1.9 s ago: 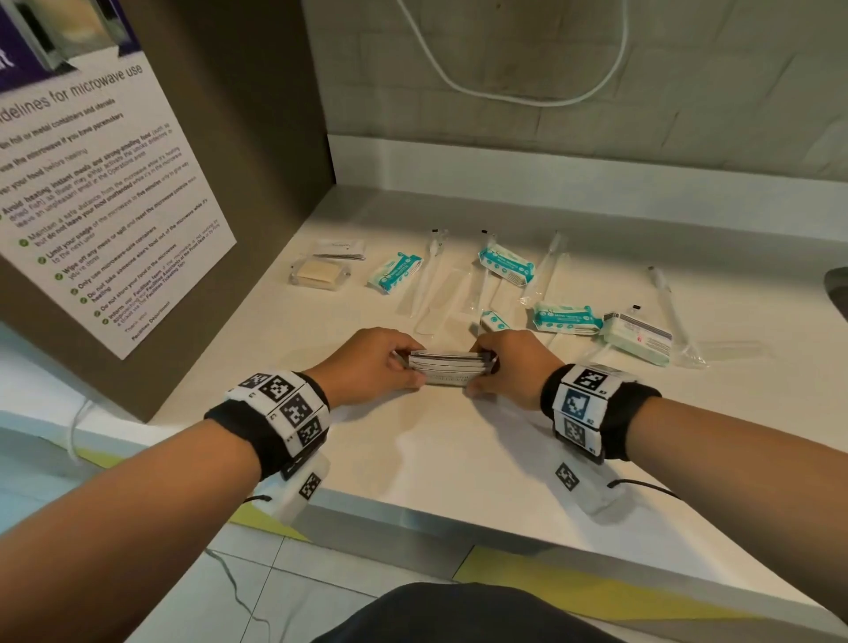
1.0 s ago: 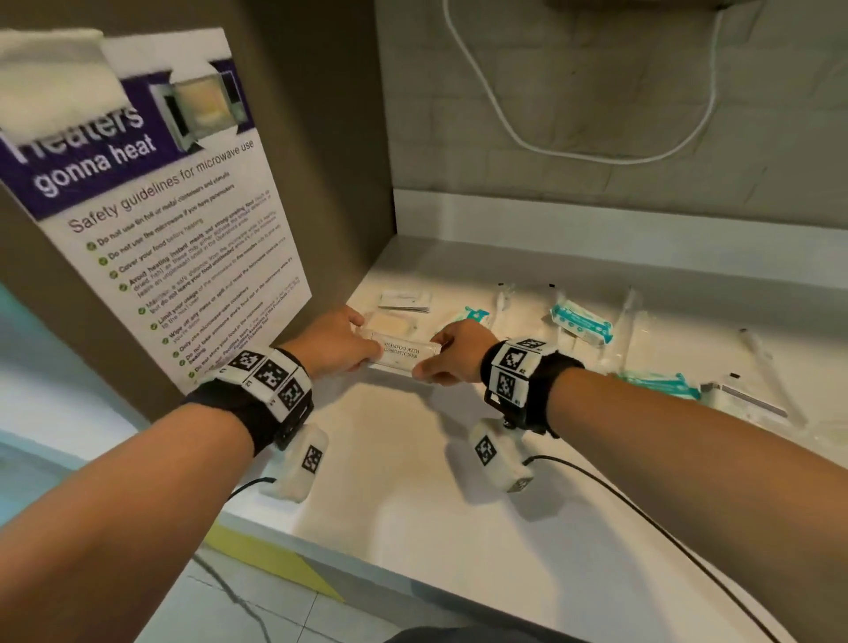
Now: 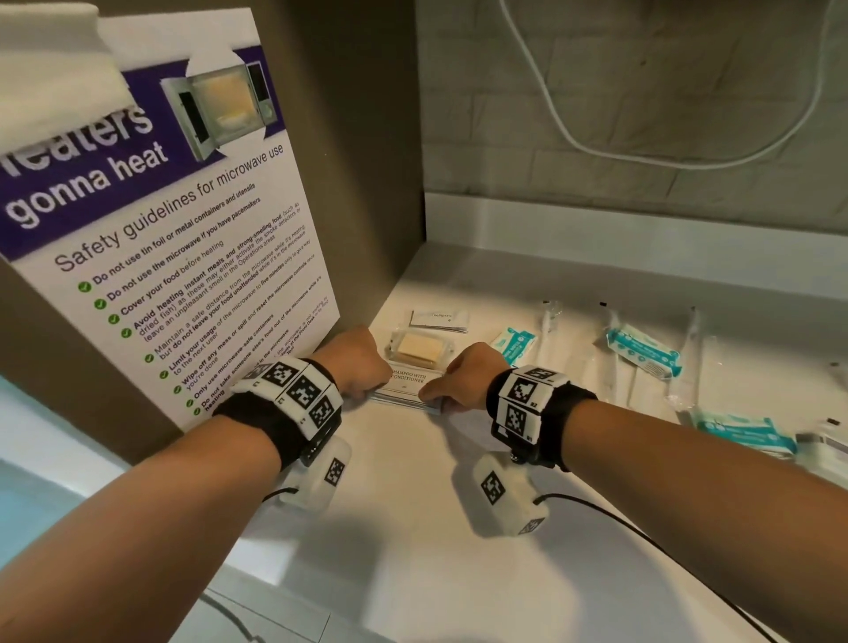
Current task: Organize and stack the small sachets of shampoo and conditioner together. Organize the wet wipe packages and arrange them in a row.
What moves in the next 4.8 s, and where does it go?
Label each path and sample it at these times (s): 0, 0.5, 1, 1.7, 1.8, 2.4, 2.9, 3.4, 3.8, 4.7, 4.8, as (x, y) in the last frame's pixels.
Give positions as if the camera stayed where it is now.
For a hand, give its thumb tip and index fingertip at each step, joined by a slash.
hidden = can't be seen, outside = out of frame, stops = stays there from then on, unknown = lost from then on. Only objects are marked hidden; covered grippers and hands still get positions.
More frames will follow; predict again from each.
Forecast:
teal wet wipe pack: (513, 345) (513, 345) (513, 345) (513, 345) (513, 345) (513, 345) (513, 345) (517, 340) (529, 319) (559, 338) (568, 335)
left hand: (379, 381)/(375, 362) (382, 325)/(385, 307) (421, 315)/(436, 286) (420, 322)/(433, 311) (416, 322)/(432, 312) (408, 325)/(425, 311) (439, 299)/(447, 267) (518, 368)/(509, 324) (516, 344)/(517, 301) (529, 346)/(551, 322) (545, 349)/(571, 317)
right hand: (420, 393)/(433, 389) (447, 355)/(463, 358) (462, 334)/(465, 301) (450, 340)/(459, 319) (451, 338)/(463, 315) (445, 335)/(459, 314) (489, 291)/(496, 273) (518, 336)/(547, 336) (562, 316)/(568, 313) (699, 332)/(705, 306) (670, 337)/(670, 312)

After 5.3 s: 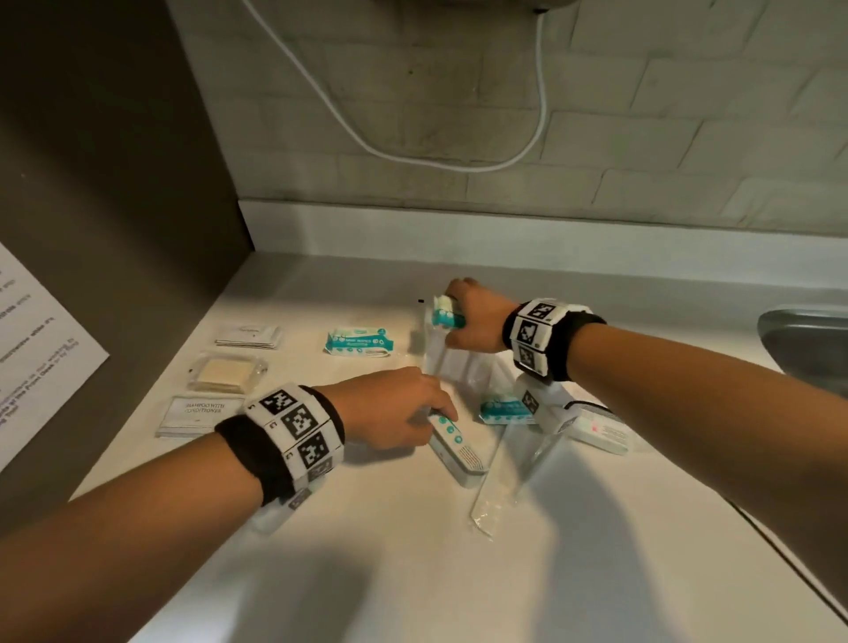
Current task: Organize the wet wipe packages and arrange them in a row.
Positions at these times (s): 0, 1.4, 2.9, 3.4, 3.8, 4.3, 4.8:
teal wet wipe pack: (447, 313) (656, 354) (292, 356) (297, 342) (300, 348) stops
teal wet wipe pack: (505, 411) (640, 366) (330, 367) (353, 350) (356, 347) (354, 348) (332, 366)
teal wet wipe pack: (457, 447) (573, 466) (304, 436) (293, 424) (308, 463) (302, 452) (308, 419)
teal wet wipe pack: (599, 431) (606, 439) (336, 406) (340, 412) (340, 412) (340, 412) hidden
left hand: (433, 429)/(457, 418) (610, 436)/(594, 418) (317, 391)/(307, 388) (329, 367)/(305, 394) (324, 427)/(314, 432) (324, 438)/(316, 432) (292, 389)/(292, 423)
right hand: (446, 339)/(448, 300) (627, 371)/(635, 338) (321, 383)/(332, 360) (338, 373)/(355, 335) (365, 374)/(368, 331) (369, 368)/(360, 335) (348, 379)/(342, 344)

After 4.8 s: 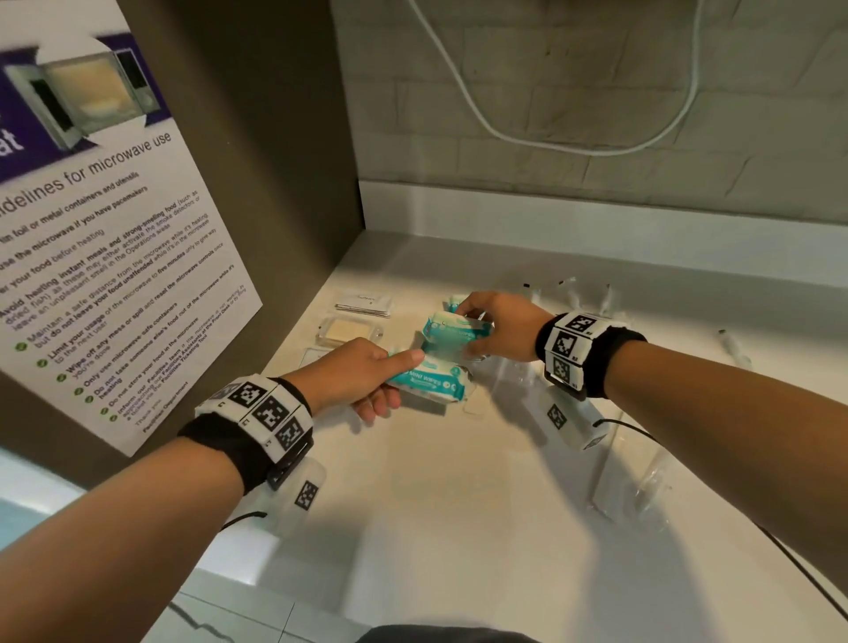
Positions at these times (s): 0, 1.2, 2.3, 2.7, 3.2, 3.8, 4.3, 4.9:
teal wet wipe pack: hidden hidden (431, 345) (441, 310) (441, 310) (441, 310) (441, 310) (405, 294)
teal wet wipe pack: (454, 306) (454, 306) (454, 306) (480, 294) (442, 300) (429, 287) (443, 280) (437, 285)
teal wet wipe pack: (452, 334) (454, 340) (433, 376) stops
teal wet wipe pack: (429, 381) (422, 402) stops
teal wet wipe pack: hidden (430, 370) (430, 299) (456, 331) (435, 310) stops
left hand: (421, 349)/(413, 383) (417, 373)/(417, 353) (422, 264)/(421, 285) (457, 305)/(450, 311) (418, 421)/(452, 342) (422, 406)/(447, 332) (426, 287)/(431, 278) (427, 288)/(434, 284)
right hand: (463, 350)/(457, 316) (463, 351)/(463, 330) (447, 363)/(441, 354) (496, 307)/(479, 297) (454, 320)/(447, 310) (445, 307)/(438, 296) (454, 307)/(444, 297) (429, 337)/(424, 336)

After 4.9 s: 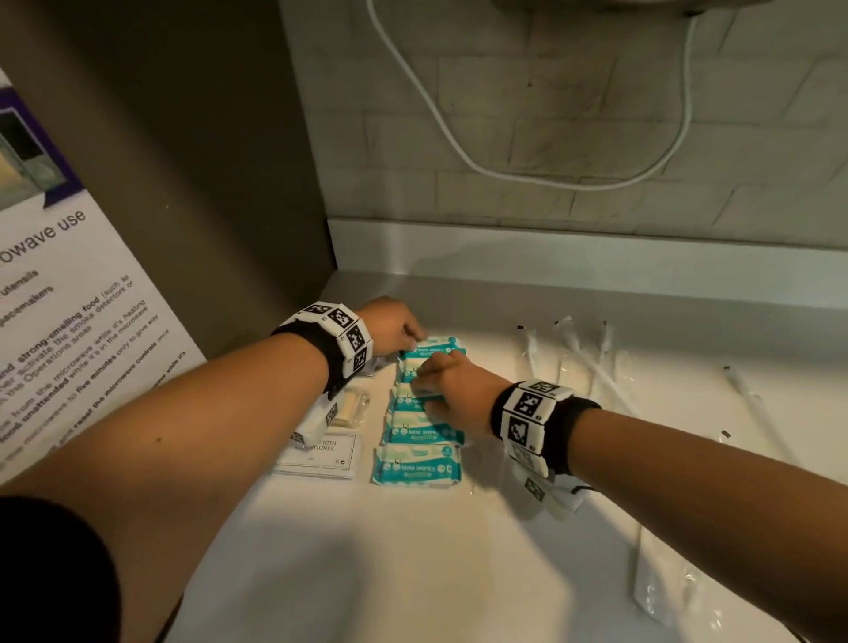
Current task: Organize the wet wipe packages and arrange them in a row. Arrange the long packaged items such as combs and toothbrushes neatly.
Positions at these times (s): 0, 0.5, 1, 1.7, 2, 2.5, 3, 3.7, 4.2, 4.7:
wrapped white toothbrush: (530, 353) (530, 353) (530, 353) (530, 353) (530, 353) (530, 353) (554, 330) (594, 294) (639, 338) (694, 417)
wrapped white toothbrush: (592, 365) (592, 365) (592, 365) (592, 365) (592, 365) (592, 365) (591, 355) (733, 362) (804, 457) outside
wrapped white toothbrush: (606, 355) (606, 355) (606, 355) (606, 355) (606, 355) (606, 355) (614, 346) (698, 363) (727, 437) (780, 364)
wrapped white toothbrush: (693, 555) (693, 555) (693, 555) (693, 555) (693, 555) (693, 555) (693, 555) (693, 555) (712, 560) (802, 401)
left hand: (415, 342)/(422, 335) (417, 344)/(425, 337) (428, 369)/(439, 348) (422, 376)/(440, 356) (422, 377)/(440, 357) (424, 378)/(439, 359) (556, 368)/(534, 360) (590, 321)/(569, 302) (634, 374)/(613, 351) (721, 388)/(688, 377)
right hand: (424, 403)/(417, 398) (420, 398)/(414, 392) (411, 431)/(407, 410) (416, 455)/(414, 429) (416, 452)/(404, 423) (423, 450)/(408, 421) (603, 379)/(610, 358) (715, 398)/(706, 379) (710, 499)/(738, 473) (745, 401)/(770, 378)

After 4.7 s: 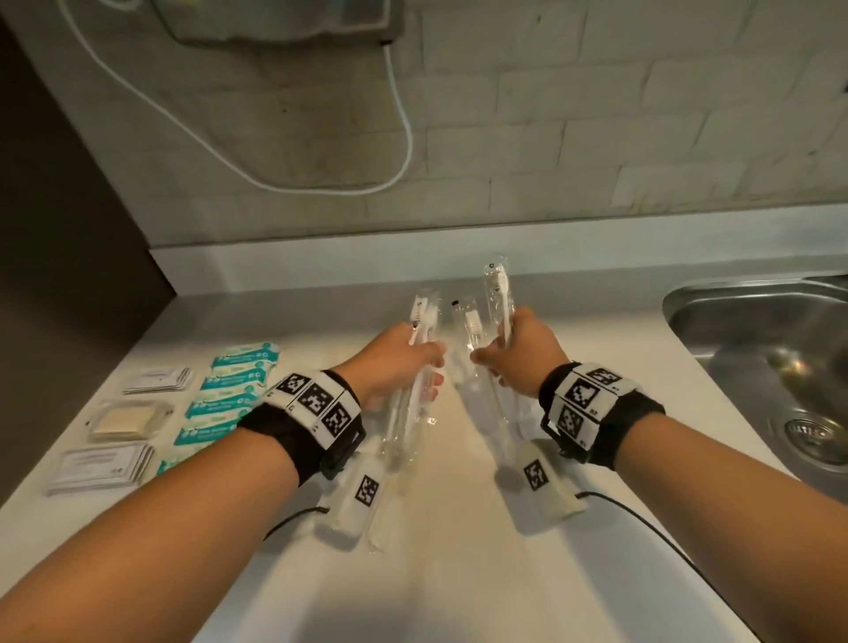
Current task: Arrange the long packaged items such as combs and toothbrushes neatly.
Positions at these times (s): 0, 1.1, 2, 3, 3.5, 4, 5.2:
wrapped white toothbrush: (408, 371) (458, 393) (460, 353) stops
wrapped white toothbrush: (500, 318) (524, 383) (528, 372) (524, 351) hidden hidden (506, 355)
wrapped white toothbrush: (506, 345) (538, 380) (555, 374) (536, 347) hidden hidden (518, 354)
wrapped white toothbrush: hidden (553, 326) (554, 359) stops
comb in clear wrapper: (387, 510) (387, 510) (387, 510) (387, 510) (387, 510) (365, 438) hidden
comb in clear wrapper: hidden hidden (608, 417) (608, 414) (490, 423) (462, 419) (400, 413)
left hand: (443, 344)/(432, 340) (469, 373)/(440, 347) (557, 394)/(581, 375) (541, 406)/(567, 390) (444, 459)/(392, 449) (399, 409)/(374, 409) (361, 417)/(367, 400)
right hand: (470, 352)/(495, 331) (541, 360)/(560, 343) (607, 412)/(592, 389) (615, 351)/(622, 365) (479, 348)/(485, 335) (442, 349)/(448, 335) (392, 410)/(386, 391)

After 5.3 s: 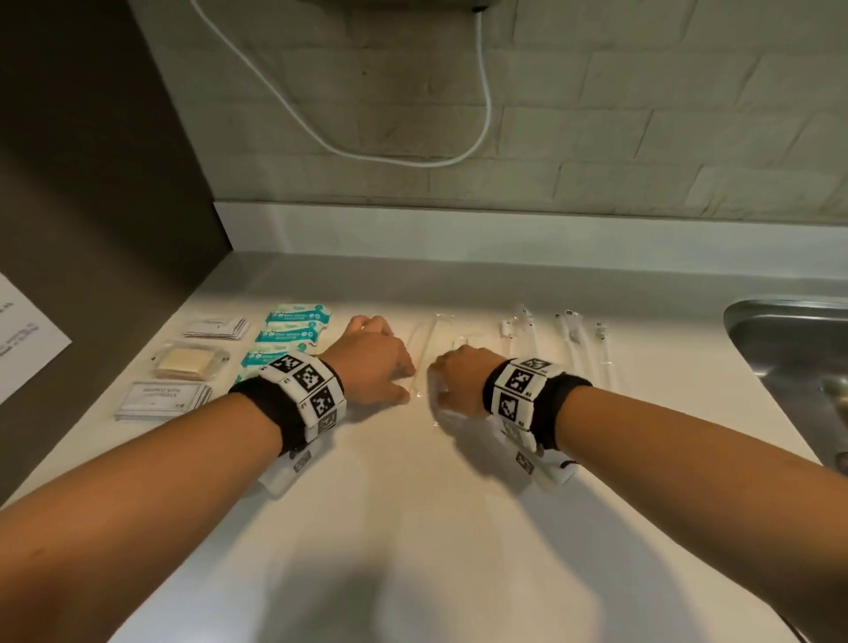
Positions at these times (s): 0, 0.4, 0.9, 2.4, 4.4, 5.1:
comb in clear wrapper: hidden hidden (339, 388) hidden (386, 368) (386, 368)
comb in clear wrapper: (424, 353) (424, 353) (380, 366) (426, 369) (416, 370) (416, 370)
comb in clear wrapper: (448, 391) (431, 344) (428, 334) (458, 386) (443, 375) (443, 375)
left hand: (417, 396)/(416, 372) (383, 391)/(385, 368) (332, 376)/(371, 354) (432, 394)/(435, 362) unknown
right hand: (438, 399)/(437, 389) (414, 394)/(416, 373) (368, 394)/(390, 365) (448, 390)/(448, 370) unknown

